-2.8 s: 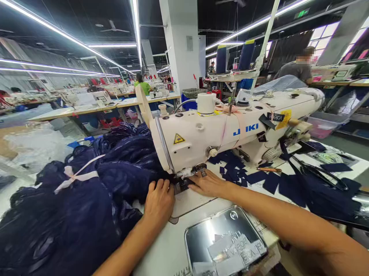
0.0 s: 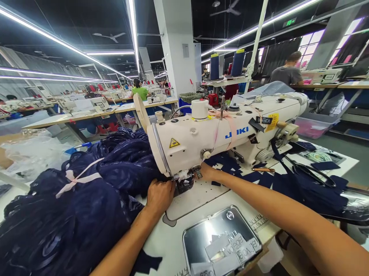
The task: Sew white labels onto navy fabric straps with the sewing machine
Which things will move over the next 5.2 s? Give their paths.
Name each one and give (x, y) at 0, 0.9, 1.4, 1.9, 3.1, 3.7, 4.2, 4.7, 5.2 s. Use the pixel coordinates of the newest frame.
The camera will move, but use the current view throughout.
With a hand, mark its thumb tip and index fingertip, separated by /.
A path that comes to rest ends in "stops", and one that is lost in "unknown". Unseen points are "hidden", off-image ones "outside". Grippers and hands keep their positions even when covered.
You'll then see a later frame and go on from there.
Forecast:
bundle of navy straps tied with pink ribbon: (70, 213) (70, 213) (52, 236) outside (45, 236) stops
navy fabric strap: (176, 184) (131, 190) hidden hidden hidden hidden hidden hidden hidden
navy fabric strap: hidden hidden hidden hidden (168, 227) (165, 227) (171, 234) (177, 196) (172, 198)
white printed label: hidden hidden hidden hidden hidden (216, 206) (212, 205) (213, 195) (175, 205)
left hand: (173, 182)/(170, 191) (122, 203)/(127, 206) (117, 244)/(128, 234) outside (149, 227)/(166, 209) (169, 211)/(157, 224) (166, 232)/(166, 239) (182, 196)/(181, 202) (178, 202)/(179, 206)
right hand: (183, 174)/(183, 173) (191, 221)/(185, 222) (134, 193)/(137, 182) (124, 182)/(128, 177) (213, 253)/(216, 256) (220, 200)/(222, 202) (216, 197)/(219, 200) (217, 190)/(218, 192) (178, 195)/(180, 198)

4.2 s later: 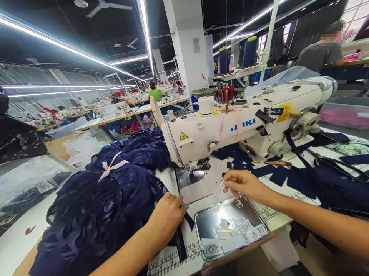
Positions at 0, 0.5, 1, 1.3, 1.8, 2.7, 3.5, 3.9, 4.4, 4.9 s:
navy fabric strap: (184, 212) (189, 183) (184, 183) (183, 184) (182, 189) (187, 172) (191, 186) (192, 185) stops
white printed label: (219, 191) (221, 183) (186, 189) (185, 189) (184, 193) hidden hidden hidden hidden hidden
left hand: (180, 210)/(180, 216) (192, 183)/(192, 188) (189, 186)/(189, 190) (190, 187)/(189, 189) (189, 191)/(188, 194) (187, 181)/(190, 188) (189, 190)/(189, 194) (189, 190)/(189, 194) (191, 189)/(194, 187) (192, 190)/(193, 191)
right hand: (223, 184)/(225, 187) (224, 178)/(226, 180) (189, 181)/(191, 184) (188, 182)/(190, 184) (188, 187)/(192, 188) (211, 156)/(212, 152) (201, 175)/(199, 174) (200, 180)/(201, 181) (198, 180)/(200, 185) (200, 187)/(196, 188)

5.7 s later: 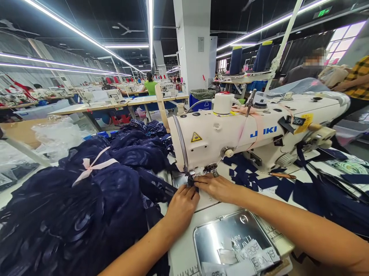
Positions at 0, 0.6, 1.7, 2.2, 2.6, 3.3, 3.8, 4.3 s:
left hand: (193, 198)/(196, 199) (192, 194)/(197, 195) (182, 193)/(193, 188) (178, 196)/(192, 187) (175, 187)/(190, 181) (180, 183)/(184, 179) (180, 182)/(185, 178) (180, 180)/(184, 179)
right hand: (203, 188)/(194, 187) (203, 185)/(194, 182) (201, 198)/(194, 189) (199, 199)/(193, 186) (199, 194)/(193, 180) (211, 188)/(207, 189) (208, 190)/(205, 192) (203, 192)/(202, 193)

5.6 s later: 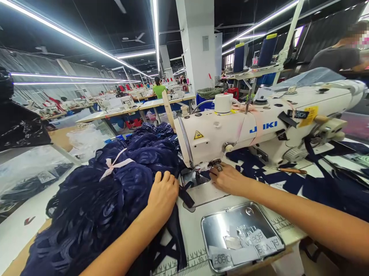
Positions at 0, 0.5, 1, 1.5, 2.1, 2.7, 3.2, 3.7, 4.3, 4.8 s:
bundle of navy straps tied with pink ribbon: (99, 202) (75, 225) (120, 193) stops
navy fabric strap: hidden (166, 231) (204, 203) (206, 193) (200, 192) (193, 191) (188, 191) (193, 196) (195, 195) (201, 176)
white printed label: hidden hidden hidden hidden hidden (199, 199) (191, 197) (194, 196) (197, 190) hidden
left hand: (172, 187)/(176, 188) (154, 226)/(159, 239) (206, 200)/(202, 208) (208, 194)/(206, 196) (207, 193)/(204, 195) (204, 194)/(201, 197) (197, 191)/(196, 196) (201, 192)/(198, 196) (203, 192)/(200, 193) (201, 183)/(204, 186)
right hand: (213, 182)/(213, 182) (154, 188)/(152, 183) (173, 173)/(170, 173) (247, 220)/(245, 222) (253, 251)/(254, 248) (213, 195)/(205, 196) (209, 205)/(198, 198) (198, 188)/(201, 190) (199, 188)/(202, 191) (240, 153)/(236, 151)

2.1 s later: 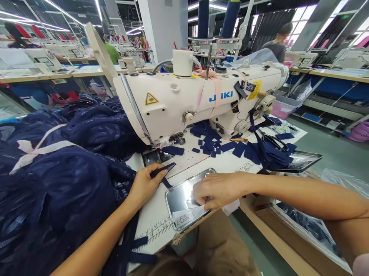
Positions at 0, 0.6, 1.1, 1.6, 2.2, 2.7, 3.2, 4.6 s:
navy fabric strap: (161, 171) (150, 171) (145, 172) (151, 176) (153, 175) (162, 155) (164, 166) (163, 168)
white printed label: hidden (156, 178) (148, 178) (152, 176) (156, 169) hidden hidden hidden
small navy fabric patch: hidden hidden hidden hidden hidden hidden (172, 154) (165, 165)
left hand: (168, 171)/(167, 174) (163, 172)/(161, 176) (154, 170)/(155, 175) (159, 170)/(158, 175) (161, 170)/(160, 172) (161, 162)/(165, 165) (162, 170)/(162, 172) (158, 173)/(163, 170)
right hand: (208, 208)/(209, 205) (171, 171)/(162, 173) (169, 181)/(156, 178) (157, 167)/(161, 169) (158, 167)/(162, 169) (201, 130)/(198, 129) (180, 159)/(181, 159) (168, 164)/(170, 168)

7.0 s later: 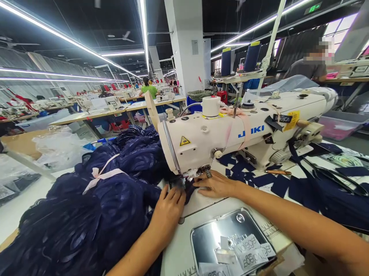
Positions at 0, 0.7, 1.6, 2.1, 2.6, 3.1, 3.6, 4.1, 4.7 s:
navy fabric strap: (186, 189) (181, 188) (187, 183) (188, 183) (186, 184) stops
left hand: (175, 200)/(186, 193) (184, 201)/(186, 199) (186, 191)/(187, 190) (188, 193)/(191, 194) (178, 200)/(191, 193) (176, 199)/(191, 192) (173, 192)/(187, 185) (176, 186)/(180, 181) (177, 184)/(180, 180)
right hand: (198, 193)/(193, 188) (196, 195)/(189, 189) (197, 194)/(189, 191) (197, 192)/(192, 191) (198, 194)/(193, 192) (197, 195)/(191, 191) (196, 194)/(190, 185) (201, 195)/(201, 187) (205, 191)/(203, 194)

